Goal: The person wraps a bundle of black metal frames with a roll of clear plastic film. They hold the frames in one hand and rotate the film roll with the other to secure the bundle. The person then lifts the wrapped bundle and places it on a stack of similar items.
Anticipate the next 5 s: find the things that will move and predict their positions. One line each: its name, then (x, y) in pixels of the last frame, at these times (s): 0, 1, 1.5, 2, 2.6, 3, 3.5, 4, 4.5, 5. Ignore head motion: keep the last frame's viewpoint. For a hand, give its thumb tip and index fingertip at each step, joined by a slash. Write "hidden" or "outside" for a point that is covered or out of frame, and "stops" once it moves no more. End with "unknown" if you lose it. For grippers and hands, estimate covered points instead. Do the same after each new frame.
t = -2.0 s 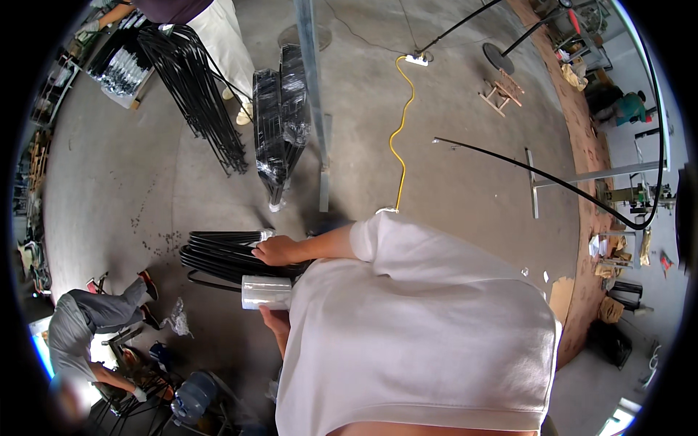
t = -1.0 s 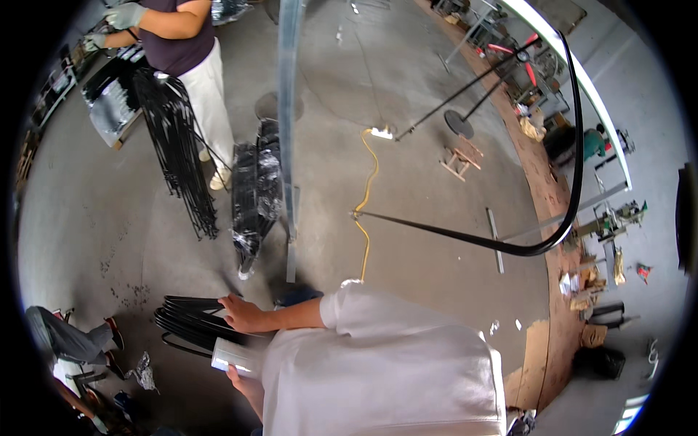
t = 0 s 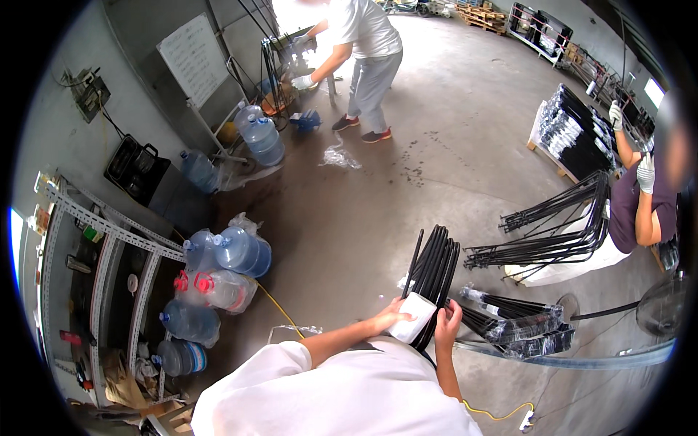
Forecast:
roll of clear plastic film: (412, 317) (416, 315) (427, 315) (428, 317) (431, 317) (441, 324) (433, 325) (438, 328) (445, 327) (439, 328)
left hand: (413, 317)/(415, 302) (409, 292)/(414, 295) (415, 308)/(419, 301) (414, 308)/(418, 302) (414, 308)/(414, 307) (413, 321)/(415, 315) (412, 324)/(413, 322) (416, 325)/(415, 323) (423, 320)/(417, 324) (415, 307)/(416, 311)
right hand: (441, 311)/(451, 302) (428, 305)/(438, 294) (446, 303)/(436, 298) (449, 305)/(436, 299) (454, 308)/(437, 298) (466, 315)/(445, 302) (458, 315)/(443, 300) (464, 317)/(448, 303) (469, 317)/(452, 301) (470, 320)/(453, 301)

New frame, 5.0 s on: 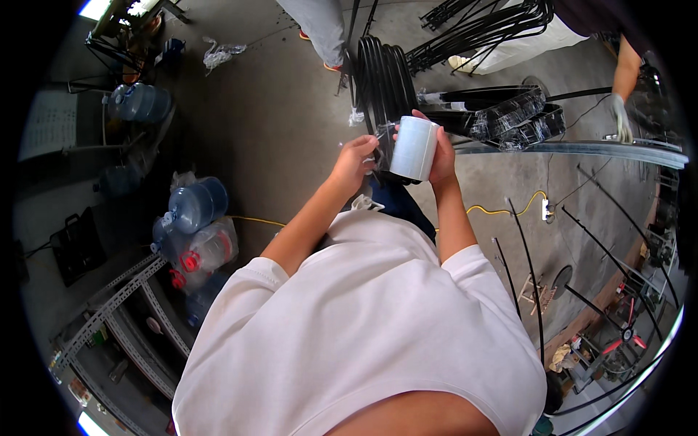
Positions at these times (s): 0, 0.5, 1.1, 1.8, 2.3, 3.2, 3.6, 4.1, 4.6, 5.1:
roll of clear plastic film: (414, 148) (413, 154) (415, 194) (396, 194) (394, 207) (419, 196) (389, 174) (353, 150) stops
bundle of black metal frames: (383, 94) (383, 94) (388, 115) (368, 109) (368, 109) (368, 109) (368, 109) (368, 109) (356, 115) (362, 126)
left hand: (374, 139)/(378, 142) (362, 143)/(367, 142) (387, 180)/(390, 165) (375, 169)/(372, 169) (359, 171)/(357, 176) (337, 167)/(338, 171) (349, 160)/(348, 158) (368, 160)/(353, 141) stops
right hand: (445, 125)/(414, 112) (444, 131)/(411, 119) (449, 184)/(428, 156) (426, 182)/(407, 155) (429, 197)/(392, 184) (412, 208)/(428, 180) (369, 140)/(372, 121) (365, 158)/(360, 148) (333, 60)/(370, 36) (334, 78)/(358, 41)

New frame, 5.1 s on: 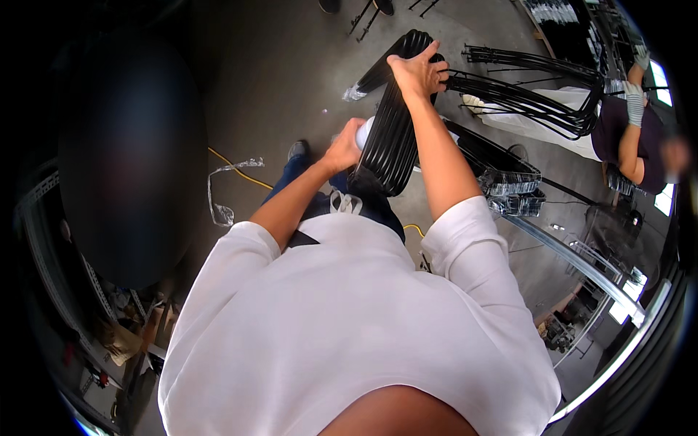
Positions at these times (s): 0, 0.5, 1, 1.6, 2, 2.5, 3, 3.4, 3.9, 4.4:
roll of clear plastic film: (368, 134) (367, 132) (366, 131) (310, 174) (357, 223) (357, 212) (350, 209) (357, 210) (356, 201) (354, 202)
bundle of black metal frames: (395, 122) (387, 112) (387, 101) (386, 96) (362, 98) (372, 94) stops
left hand: (372, 152)/(365, 124) (372, 146)/(368, 125) (370, 141)/(362, 118) (312, 191)/(306, 159) (347, 245)/(353, 205) (345, 232)/(353, 193) (342, 232)/(350, 194) (347, 231)/(353, 193) (351, 221)/(338, 185) (324, 175)/(350, 167)
right hand: (395, 60)/(440, 45) (384, 195)/(353, 188) (384, 178)/(351, 176) (379, 179)/(348, 173) (366, 177)/(333, 175) (350, 186)/(335, 180) (355, 183)/(345, 162) (352, 230)/(370, 195) (341, 219)/(376, 190) (346, 211)/(367, 190)

